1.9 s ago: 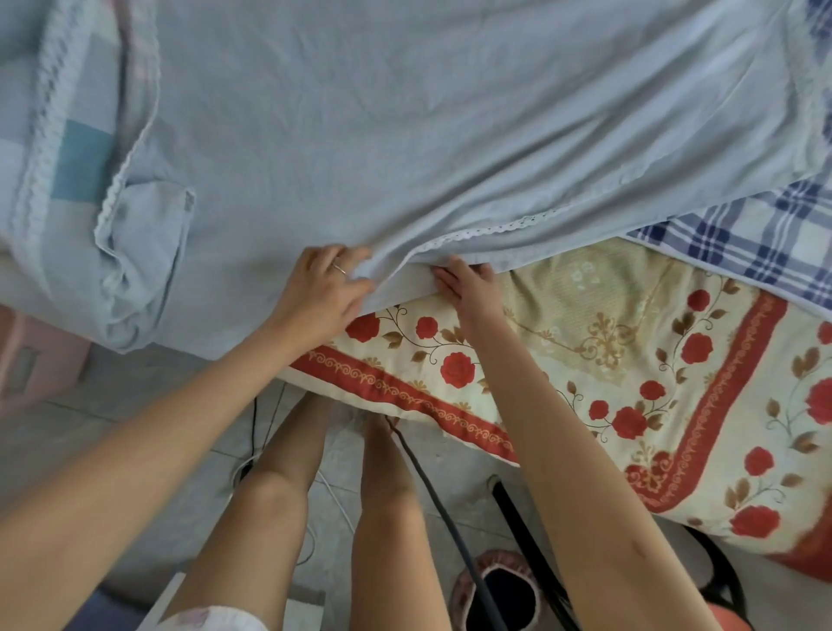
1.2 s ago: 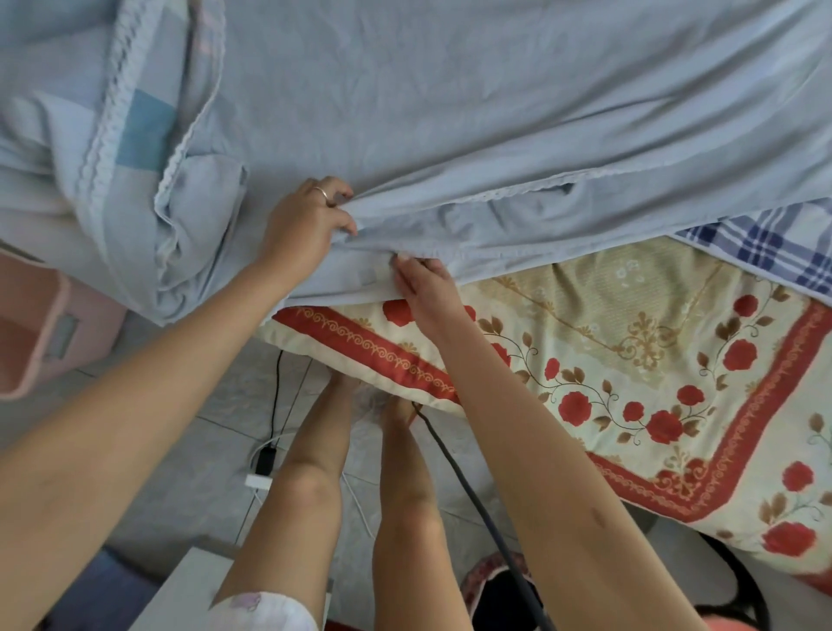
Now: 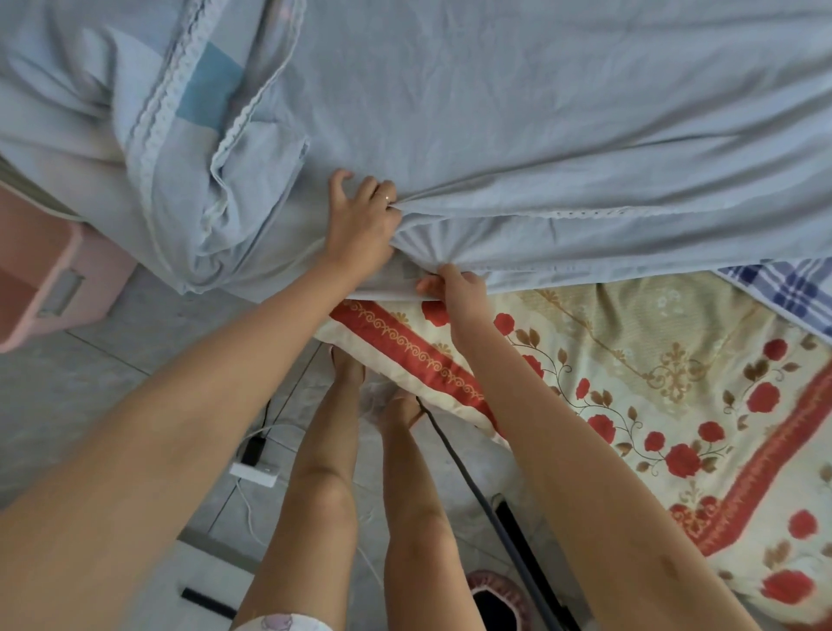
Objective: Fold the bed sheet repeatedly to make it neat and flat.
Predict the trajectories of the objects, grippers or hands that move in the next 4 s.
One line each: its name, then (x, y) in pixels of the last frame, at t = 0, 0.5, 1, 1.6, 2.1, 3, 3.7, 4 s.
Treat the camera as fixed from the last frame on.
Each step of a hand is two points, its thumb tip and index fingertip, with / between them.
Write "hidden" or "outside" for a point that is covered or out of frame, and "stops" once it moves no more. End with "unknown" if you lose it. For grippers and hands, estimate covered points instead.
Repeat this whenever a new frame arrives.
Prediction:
pale blue striped bed sheet: (455, 104) (459, 94) (455, 103) (453, 98) (432, 96) (407, 78) (433, 74) (447, 80)
left hand: (371, 226)/(382, 226) (358, 241)/(374, 241) (311, 239)/(321, 252) (278, 257)/(280, 254) (264, 291)/(264, 281) (273, 353)/(272, 347) (320, 314)/(334, 296) (321, 313)/(332, 299)
right hand: (442, 272)/(427, 288) (452, 277)/(435, 290) (447, 284)/(432, 297) (453, 278)/(445, 286) (412, 281)/(413, 286) (373, 315)/(372, 322) (477, 229)/(502, 209) (523, 225)/(505, 210)

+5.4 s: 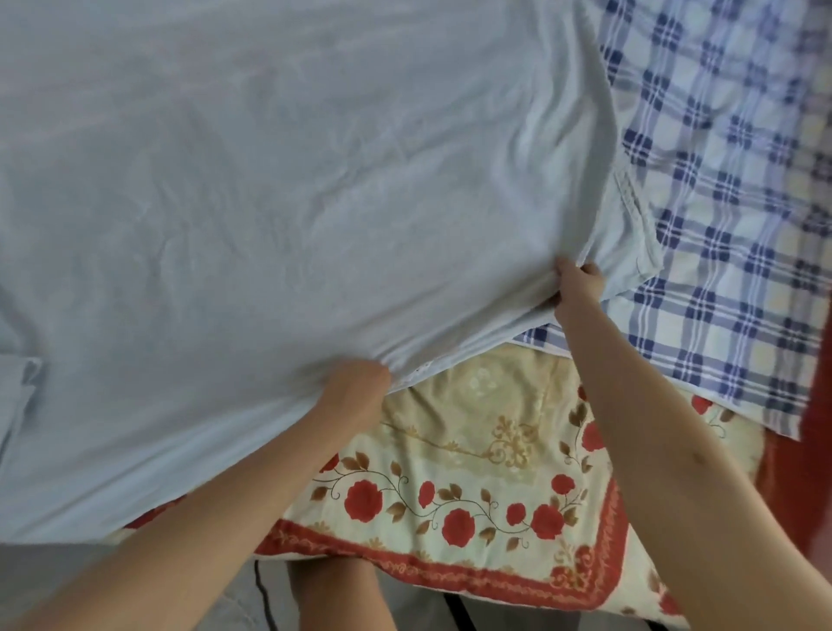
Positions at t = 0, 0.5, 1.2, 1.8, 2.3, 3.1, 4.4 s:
pale blue striped bed sheet: (260, 215) (332, 197) (352, 182) (378, 154) (408, 152) (355, 188) outside
left hand: (357, 386)/(369, 390) (416, 381)/(434, 346) (453, 378)/(466, 354) (491, 264)/(496, 212) (515, 326)/(519, 283) (426, 387)/(444, 349) outside
right hand: (561, 265)/(568, 266) (571, 246)/(572, 247) (601, 222)/(598, 227) (646, 213)/(657, 236) (577, 201)/(592, 164) (616, 302)/(652, 293) outside

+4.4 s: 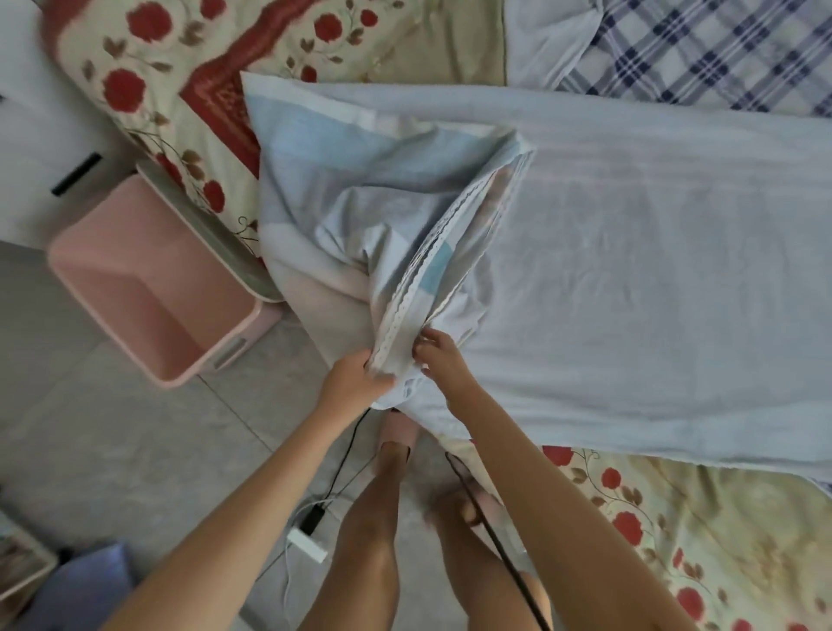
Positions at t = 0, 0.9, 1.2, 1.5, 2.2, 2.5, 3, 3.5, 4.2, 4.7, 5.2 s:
pale blue striped bed sheet: (559, 267) (572, 265) (580, 264) (584, 268) (744, 307) outside outside (815, 334) (788, 311) (782, 295) (749, 279)
left hand: (396, 377)/(379, 380) (467, 371)/(473, 309) (426, 322)/(450, 326) (509, 274)/(466, 195) (781, 14)/outside outside outside outside outside outside (800, 181)/(770, 155)
right hand: (422, 357)/(413, 340) (458, 303)/(438, 322) (465, 339)/(458, 305) (443, 345)/(426, 301) (776, 318)/(774, 287) outside outside outside outside outside outside

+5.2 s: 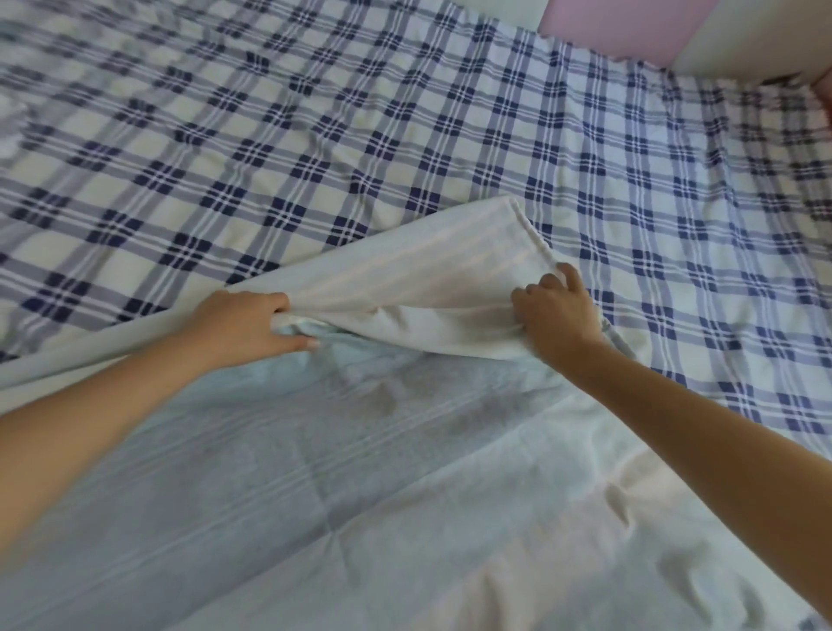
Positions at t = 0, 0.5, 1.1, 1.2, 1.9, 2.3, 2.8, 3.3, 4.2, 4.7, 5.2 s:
pale blue striped bed sheet: (358, 481) (369, 458) (372, 444) (368, 445) (367, 435) (360, 433) outside outside outside outside hidden
left hand: (321, 339)/(286, 318) (226, 298)/(221, 318) (215, 288)/(213, 314) (214, 289)/(211, 317) (218, 290)/(216, 317) (215, 290)/(217, 316) outside outside outside outside unknown
right hand: (532, 318)/(522, 306) (546, 199)/(537, 196) (522, 186)/(536, 209) (511, 200)/(520, 226) (508, 183)/(514, 188) (492, 201)/(509, 201) outside outside outside outside unknown

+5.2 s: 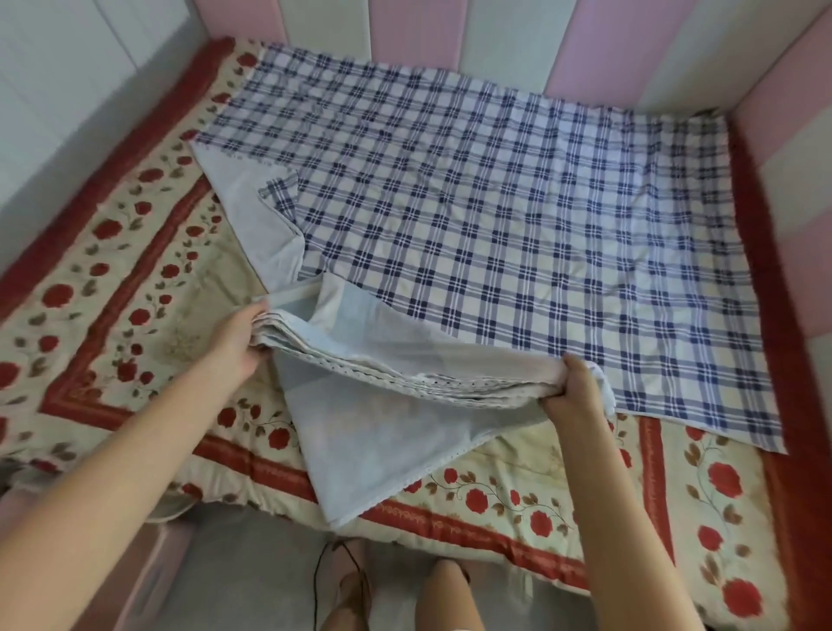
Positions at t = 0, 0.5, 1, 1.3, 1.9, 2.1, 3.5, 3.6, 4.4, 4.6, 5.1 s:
pale blue striped bed sheet: (390, 390) (385, 238) outside (572, 50) (526, 318) (518, 362) outside (601, 93) (463, 343) (457, 353) (457, 360)
left hand: (263, 303)/(273, 308) outside unknown
right hand: (554, 352)/(545, 365) (661, 5)/outside unknown

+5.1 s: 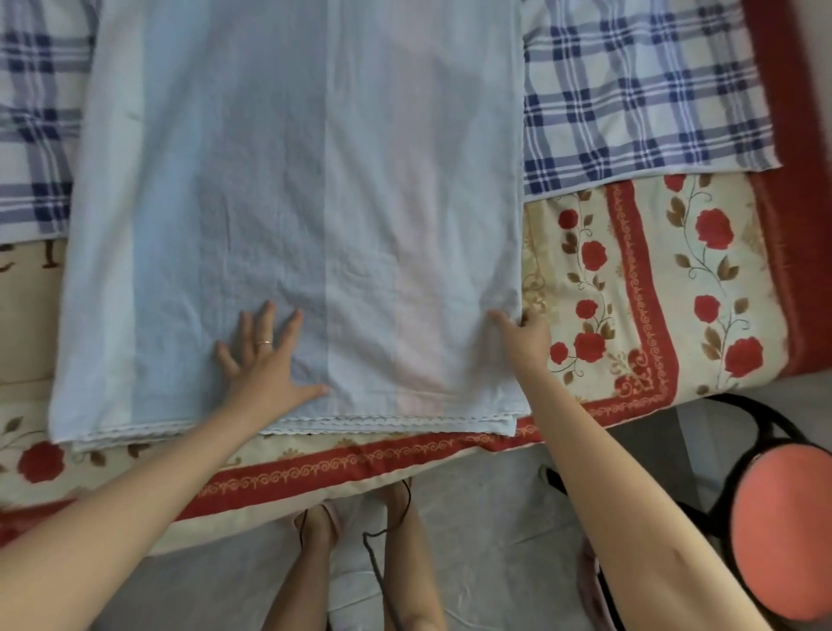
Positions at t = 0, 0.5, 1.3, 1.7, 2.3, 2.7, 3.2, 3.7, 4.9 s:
pale blue striped bed sheet: (306, 195) (311, 212) (309, 218) (316, 203) (284, 173) (268, 164) (288, 117) (283, 94) (285, 65)
left hand: (335, 388)/(297, 306) (298, 441)/(333, 395) (281, 432)/(314, 422) (124, 351)/(66, 346) (63, 390)/(48, 424) (53, 349)/(32, 308) (82, 43)/outside (98, 42)/outside (86, 20)/outside
right hand: (497, 311)/(513, 327) (495, 347)/(508, 355) (512, 387)/(525, 382) (345, 338)/(340, 271) (317, 345)/(278, 278) (277, 209)/(281, 197) (197, 43)/outside outside outside

